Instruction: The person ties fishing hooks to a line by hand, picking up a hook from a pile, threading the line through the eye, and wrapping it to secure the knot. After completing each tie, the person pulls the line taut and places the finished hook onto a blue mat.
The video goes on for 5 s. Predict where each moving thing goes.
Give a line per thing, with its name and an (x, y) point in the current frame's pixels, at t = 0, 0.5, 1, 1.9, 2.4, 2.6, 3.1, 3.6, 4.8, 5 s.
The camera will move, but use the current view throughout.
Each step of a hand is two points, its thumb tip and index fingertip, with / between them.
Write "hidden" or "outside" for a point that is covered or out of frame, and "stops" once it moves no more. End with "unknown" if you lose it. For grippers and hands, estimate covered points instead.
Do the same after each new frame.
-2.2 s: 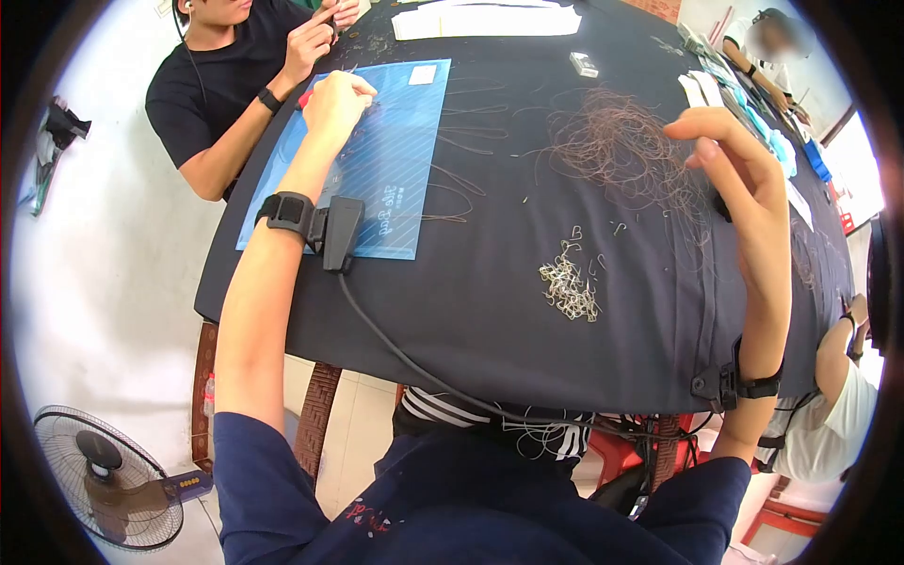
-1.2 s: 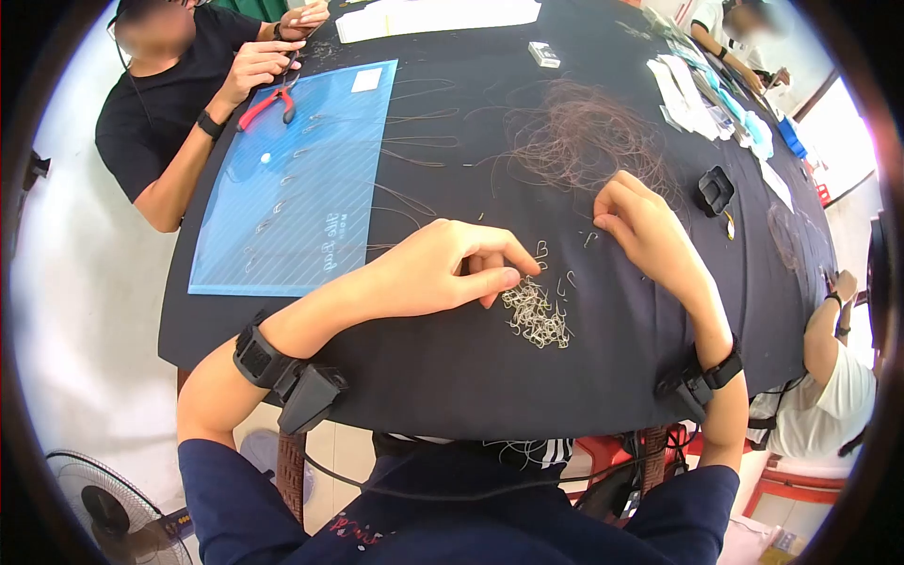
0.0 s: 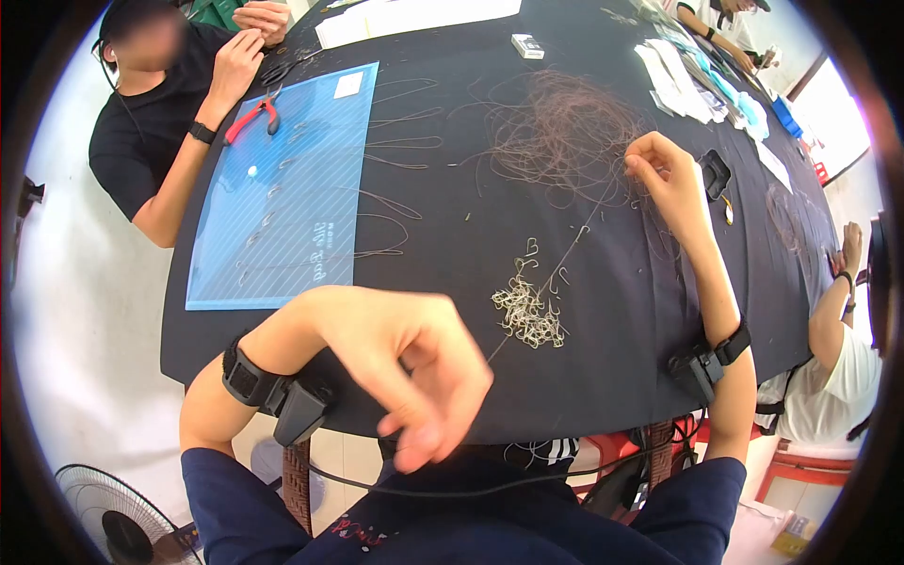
thin brown fishing line: (564, 258) (502, 335) (489, 348) (557, 429) (556, 407) stops
left hand: (431, 452)/(433, 451) (503, 264)/(493, 273) (511, 277)/(504, 286) (479, 254)/(498, 236) (502, 260)/(503, 247) (508, 264)/(510, 249) (510, 267)/(508, 255) (513, 279)/(507, 270) (512, 286)/(504, 280) (512, 287)/(503, 281)
right hand: (635, 162)/(631, 154) (608, 169)/(594, 169) (541, 247)/(518, 249) (568, 211)/(543, 220) (538, 246)/(534, 212) (533, 252)/(537, 228) (529, 256)/(530, 249) (529, 259)/(523, 245) (533, 271)/(533, 258) (537, 275)/(533, 258)

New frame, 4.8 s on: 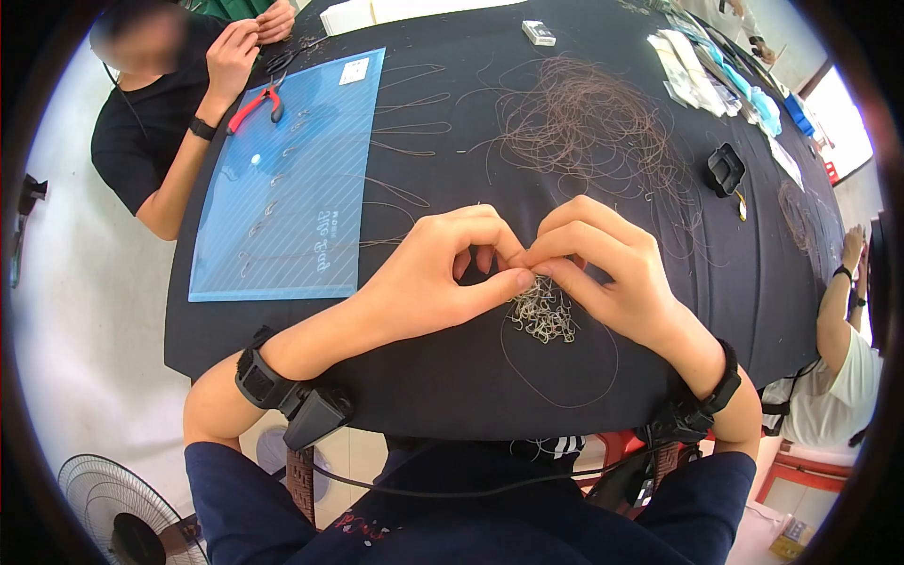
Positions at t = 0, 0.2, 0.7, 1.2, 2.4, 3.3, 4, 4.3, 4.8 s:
thin brown fishing line: (568, 405) (568, 406) (568, 405) (567, 407) (571, 407) (571, 408) (568, 410) (564, 410) (534, 405)
left hand: (522, 281)/(514, 275) (522, 281)/(513, 276) (519, 283)/(513, 276) (518, 285)/(507, 279) (521, 281)/(510, 275) (523, 281)/(511, 275) (520, 285)/(505, 280) (515, 256)/(533, 269) (532, 256)/(536, 271)
right hand: (544, 265)/(544, 252) (548, 270)/(544, 252) (556, 263)/(554, 251) (549, 268)/(546, 260) (555, 263)/(558, 253) (555, 260)/(560, 249) (542, 268)/(549, 257) (551, 257)/(558, 251) (554, 257)/(562, 250)

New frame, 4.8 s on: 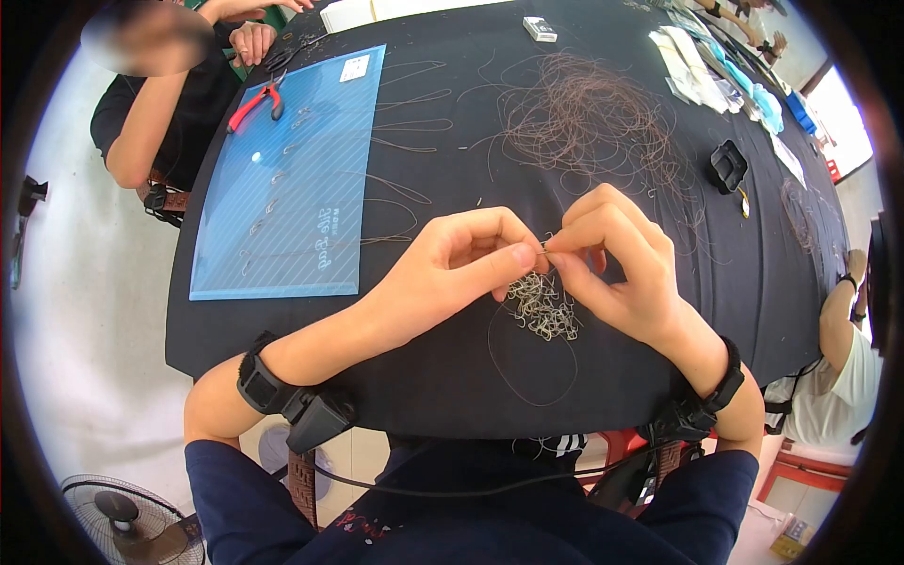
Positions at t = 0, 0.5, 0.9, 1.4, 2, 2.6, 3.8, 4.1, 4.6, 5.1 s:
thin brown fishing line: (537, 405) (525, 396) (514, 365) (520, 223) (532, 247) (531, 261) (594, 228) (592, 288) (548, 265) (472, 348)
small metal fishing hook: (544, 250) (536, 247) (522, 211) (488, 182) (518, 235) (529, 252) hidden hidden hidden (523, 267)
left hand: (535, 253)/(539, 268) (524, 253)/(516, 256) (507, 214)/(501, 221) (474, 193)/(465, 203) (499, 245)/(493, 248) (506, 262)/(497, 261) (524, 331)/(519, 325) (484, 449)/(471, 445) (506, 280)/(494, 277) (497, 270)/(493, 267)
right hand: (558, 254)/(566, 247) (558, 250)/(557, 228) (536, 297)/(511, 297) (631, 175)/(601, 198) (544, 256)/(538, 230) (547, 254)/(551, 245) (682, 126)/(656, 110) (696, 127)/(671, 114) (648, 152)/(622, 161) (553, 256)/(553, 250)

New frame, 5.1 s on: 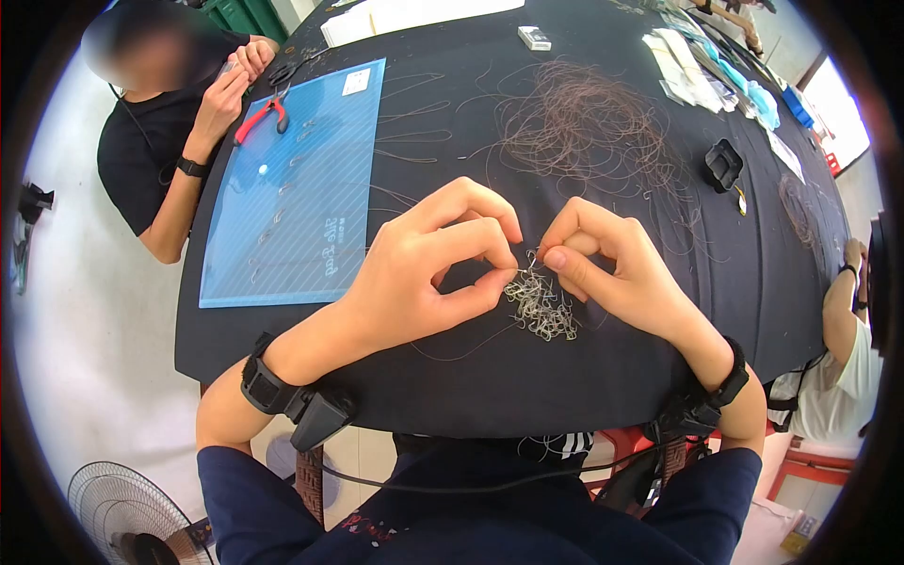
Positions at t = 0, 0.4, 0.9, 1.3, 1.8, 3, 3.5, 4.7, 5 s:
small metal fishing hook: (520, 270) (527, 289) (526, 288) (527, 288) (521, 270) (523, 277) (523, 274) stops
left hand: (496, 273)/(491, 270) (497, 291)/(507, 288) (498, 287)/(506, 289) (496, 287)/(504, 288) (491, 271)/(488, 275) (488, 277)/(493, 282) (488, 277)/(493, 279) stops
right hand: (548, 259)/(549, 253) (542, 291)/(552, 293) (541, 294)/(552, 295) (540, 294)/(554, 295) (547, 299)/(557, 299) (549, 276)/(552, 268) (550, 276)/(556, 267) (548, 287)/(558, 277) (556, 279)/(563, 269)

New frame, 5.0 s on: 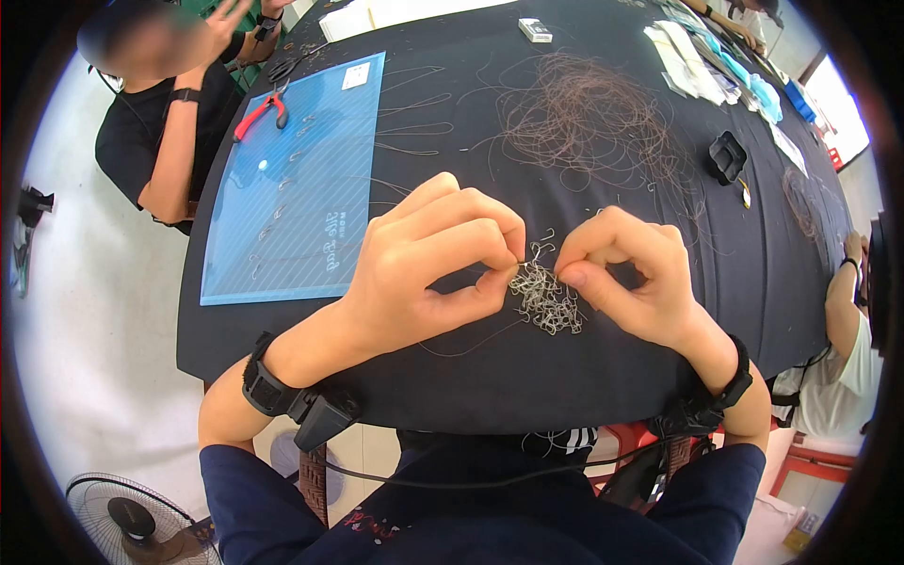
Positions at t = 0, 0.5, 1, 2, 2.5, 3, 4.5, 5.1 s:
thin brown fishing line: (477, 345) (471, 351) (477, 347) (478, 358) (483, 360) (486, 365) (492, 368) (502, 371)
small metal fishing hook: (523, 263) (541, 291) (528, 252) (533, 263) (548, 284) (534, 258) (546, 294) (541, 266)
left hand: (493, 266)/(490, 269) (504, 296)/(517, 296) (492, 251)/(501, 259) (497, 266)/(506, 268) (509, 288)/(518, 288) (499, 256)/(508, 262) (516, 300)/(521, 296) (528, 273)/(517, 264)
right hand: (560, 272)/(568, 262) (551, 263)/(554, 255) (541, 300)/(546, 289) (542, 300)/(550, 292) (560, 271)/(565, 265) (547, 294)/(555, 289) (559, 263)/(567, 260) (538, 295)/(551, 296)

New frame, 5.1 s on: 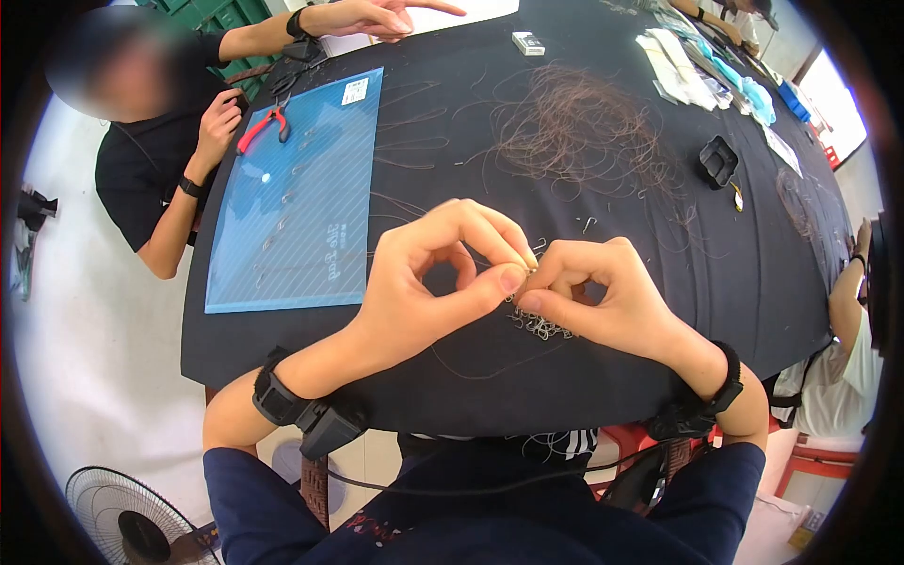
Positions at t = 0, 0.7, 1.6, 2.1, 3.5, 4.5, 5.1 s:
thin brown fishing line: (494, 373) (501, 388) (552, 375) (581, 242) (583, 371) stops
small metal fishing hook: (528, 273) (530, 279) (534, 298) (547, 342) hidden hidden hidden
bundle of long white packets: (675, 69) (675, 69) (675, 69) (675, 69) (674, 62) (657, 60) (669, 43)
left hand: (516, 280)/(506, 272) (512, 283)/(506, 274) (516, 300)/(515, 292) (522, 343)/(527, 334) (511, 448)/(502, 448) stops
right hand: (527, 301)/(541, 302) (533, 278)/(540, 277) (554, 237)/(557, 236) (608, 159)/(609, 167) (666, 68)/(678, 74) (652, 57)/(665, 65) (678, 36)/(676, 28)

